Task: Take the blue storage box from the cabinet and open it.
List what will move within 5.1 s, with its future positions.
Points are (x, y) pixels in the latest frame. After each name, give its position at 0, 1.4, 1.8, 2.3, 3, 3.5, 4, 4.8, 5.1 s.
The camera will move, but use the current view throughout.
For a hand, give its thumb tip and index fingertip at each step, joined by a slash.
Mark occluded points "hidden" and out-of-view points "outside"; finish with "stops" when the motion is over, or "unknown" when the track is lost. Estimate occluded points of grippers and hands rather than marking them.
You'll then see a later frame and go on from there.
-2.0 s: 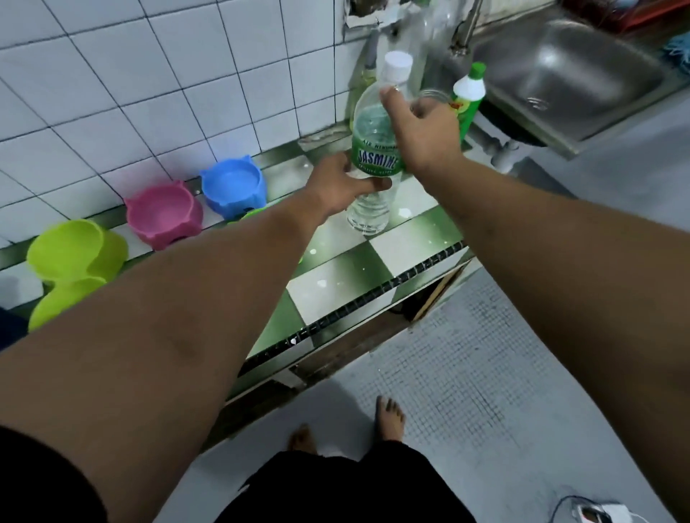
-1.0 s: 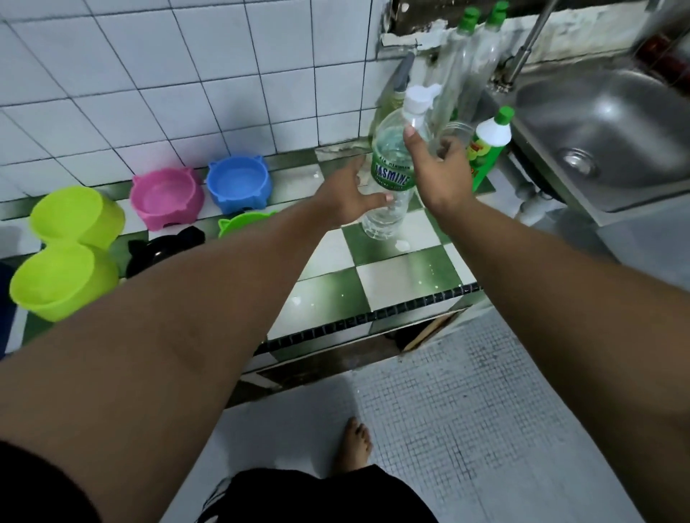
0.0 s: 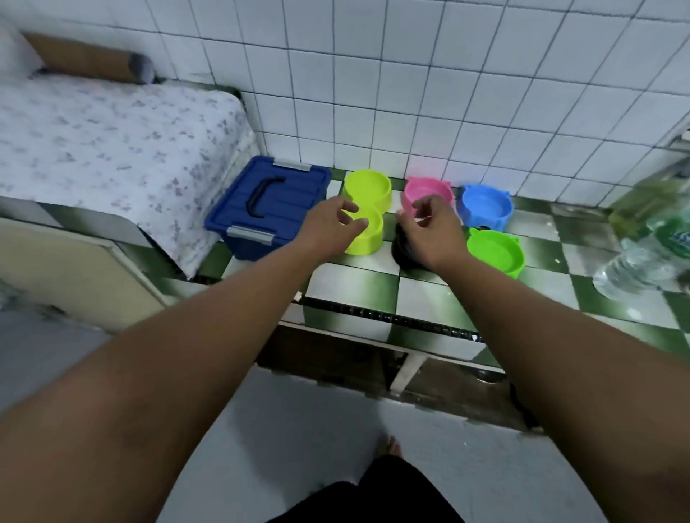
left hand: (367, 219)/(358, 212) (250, 237)/(254, 230) (252, 239)/(255, 229) (246, 245)/(243, 235) (241, 234)/(239, 241) (242, 233)/(240, 240) (247, 248)/(240, 236) (236, 193)/(227, 195) (230, 185)/(225, 193)
right hand: (400, 211)/(412, 211) (307, 164)/(306, 163) (303, 161)/(301, 156) (311, 164)/(308, 159) (303, 159)/(308, 167) (294, 155)/(312, 174) (296, 154)/(316, 167) (331, 181)/(331, 187) (325, 185)/(318, 181)

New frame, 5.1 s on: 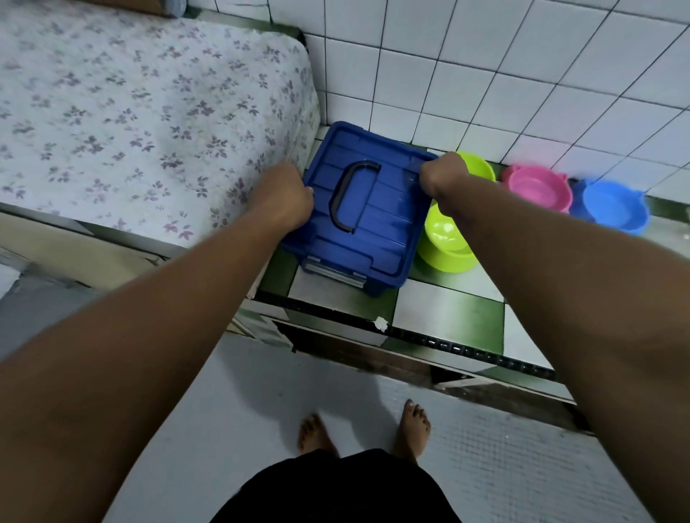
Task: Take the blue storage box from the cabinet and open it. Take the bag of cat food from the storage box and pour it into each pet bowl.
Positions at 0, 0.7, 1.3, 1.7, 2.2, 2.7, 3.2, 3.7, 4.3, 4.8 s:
blue box lid with black handle: (361, 202) (311, 132) (176, 128) (173, 134) (153, 131) stops
open blue cat food bag: hidden (358, 232) (358, 232) (358, 232) (358, 232) (359, 221) (358, 222) (360, 218) (359, 214) (362, 201)
left hand: (308, 186)/(299, 194) (250, 111)/(243, 89) (170, 118)/(115, 122) (176, 129)/(103, 103) (230, 116)/(188, 78) (343, 202)/(329, 204) (359, 227)/(345, 227) (369, 248)/(352, 221) (355, 247)/(335, 189) (363, 220)/(346, 181)
right hand: (432, 189)/(431, 189) (401, 105)/(395, 100) (236, 113)/(245, 101) (229, 116)/(237, 98) (274, 95)/(294, 79) (390, 195)/(397, 195) (393, 224)/(392, 201) (403, 214)/(393, 203) (406, 210)/(403, 209) (413, 190)/(411, 188)

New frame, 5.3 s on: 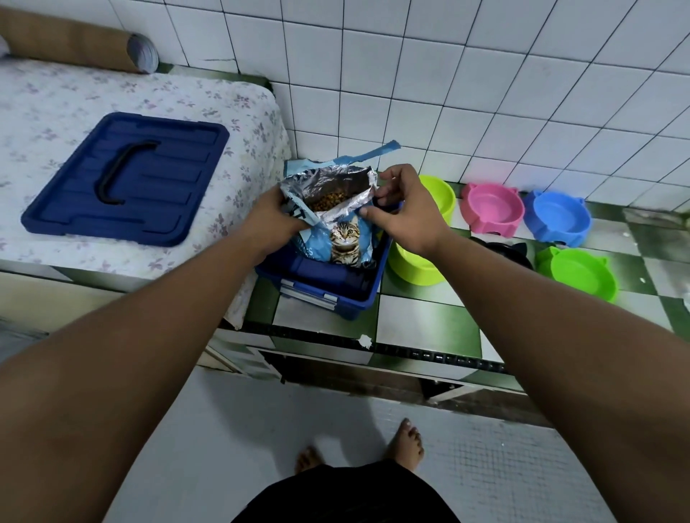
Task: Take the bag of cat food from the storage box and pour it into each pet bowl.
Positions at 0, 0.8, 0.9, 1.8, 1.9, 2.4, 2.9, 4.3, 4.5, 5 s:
open blue cat food bag: (332, 213) (466, 133) (512, 122) (689, 203) (689, 196) (661, 168) (662, 155) (612, 165) stops
left hand: (315, 227)/(307, 197) (421, 136)/(388, 118) (443, 141)/(413, 138) (572, 190)/(613, 241) (568, 184)/(608, 235) (588, 144)/(592, 172) (625, 206)/(571, 182) (591, 180)/(574, 197) (588, 181)/(574, 199) (585, 179)/(587, 200)
right hand: (362, 213)/(381, 186) (418, 184)/(467, 163) (441, 165)/(498, 149) outside/(647, 162) outside/(641, 163) outside/(671, 165) (685, 127)/(687, 156) (600, 128)/(610, 143) (598, 128)/(619, 142) (595, 129)/(608, 143)

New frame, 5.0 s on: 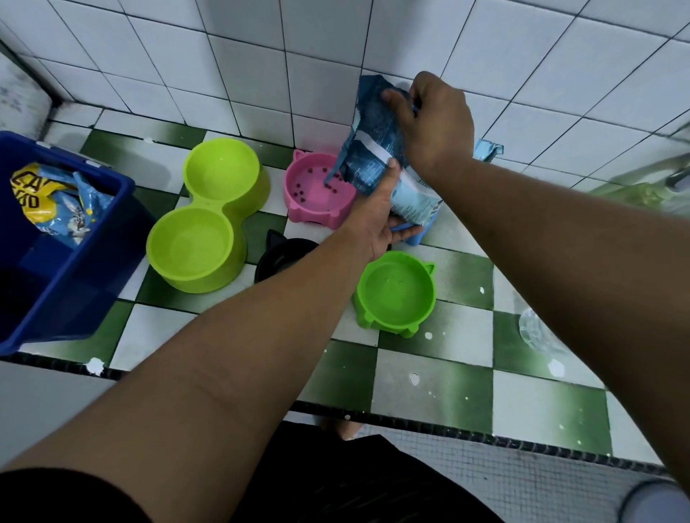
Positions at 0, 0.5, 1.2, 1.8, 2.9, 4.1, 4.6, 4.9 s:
open blue cat food bag: (386, 157) (379, 158) (381, 161) (377, 160) (397, 152) (472, 184) (469, 184) (468, 188)
left hand: (400, 163)/(412, 190) (406, 166)/(409, 186) (404, 164)/(407, 188) (397, 167)/(396, 188) (414, 159)/(378, 166) (495, 183)/(491, 209) (488, 184)/(495, 210) (486, 187)/(491, 213)
right hand: (392, 89)/(415, 112) (372, 90)/(398, 109) (374, 96)/(400, 114) (368, 99)/(393, 118) (426, 94)/(442, 122) (482, 122)/(498, 142) (477, 126)/(494, 144) (475, 130)/(493, 150)

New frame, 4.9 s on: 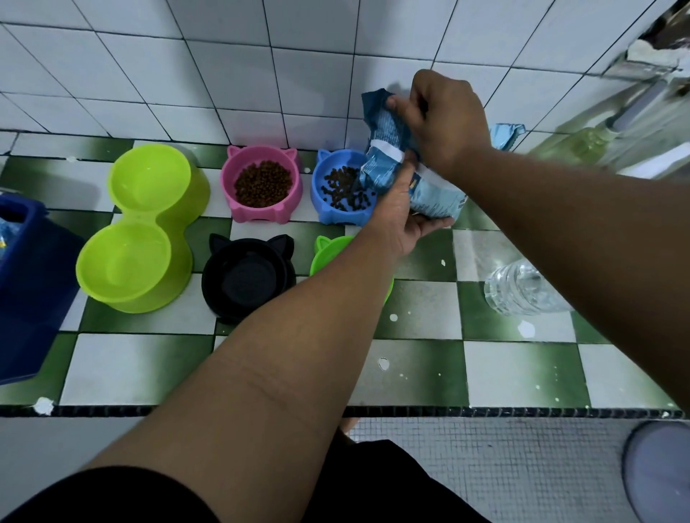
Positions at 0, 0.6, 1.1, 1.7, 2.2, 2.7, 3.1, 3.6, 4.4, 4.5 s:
open blue cat food bag: (403, 159) (402, 156) (401, 157) (430, 147) (373, 163) (291, 262) (281, 257) (281, 264) stops
left hand: (422, 155)/(436, 182) (418, 155)/(428, 179) (414, 153)/(424, 178) (442, 147)/(406, 161) (395, 172)/(369, 179) (313, 262)/(325, 265) (303, 255)/(325, 264) (302, 257)/(332, 267) stops
right hand: (395, 95)/(418, 114) (390, 92)/(414, 108) (391, 89)/(414, 109) (475, 82)/(481, 111) (414, 92)/(430, 122) (259, 209)/(295, 221) (237, 203)/(280, 207) (225, 216)/(267, 220) (220, 221)/(260, 225) (219, 220)/(263, 222)

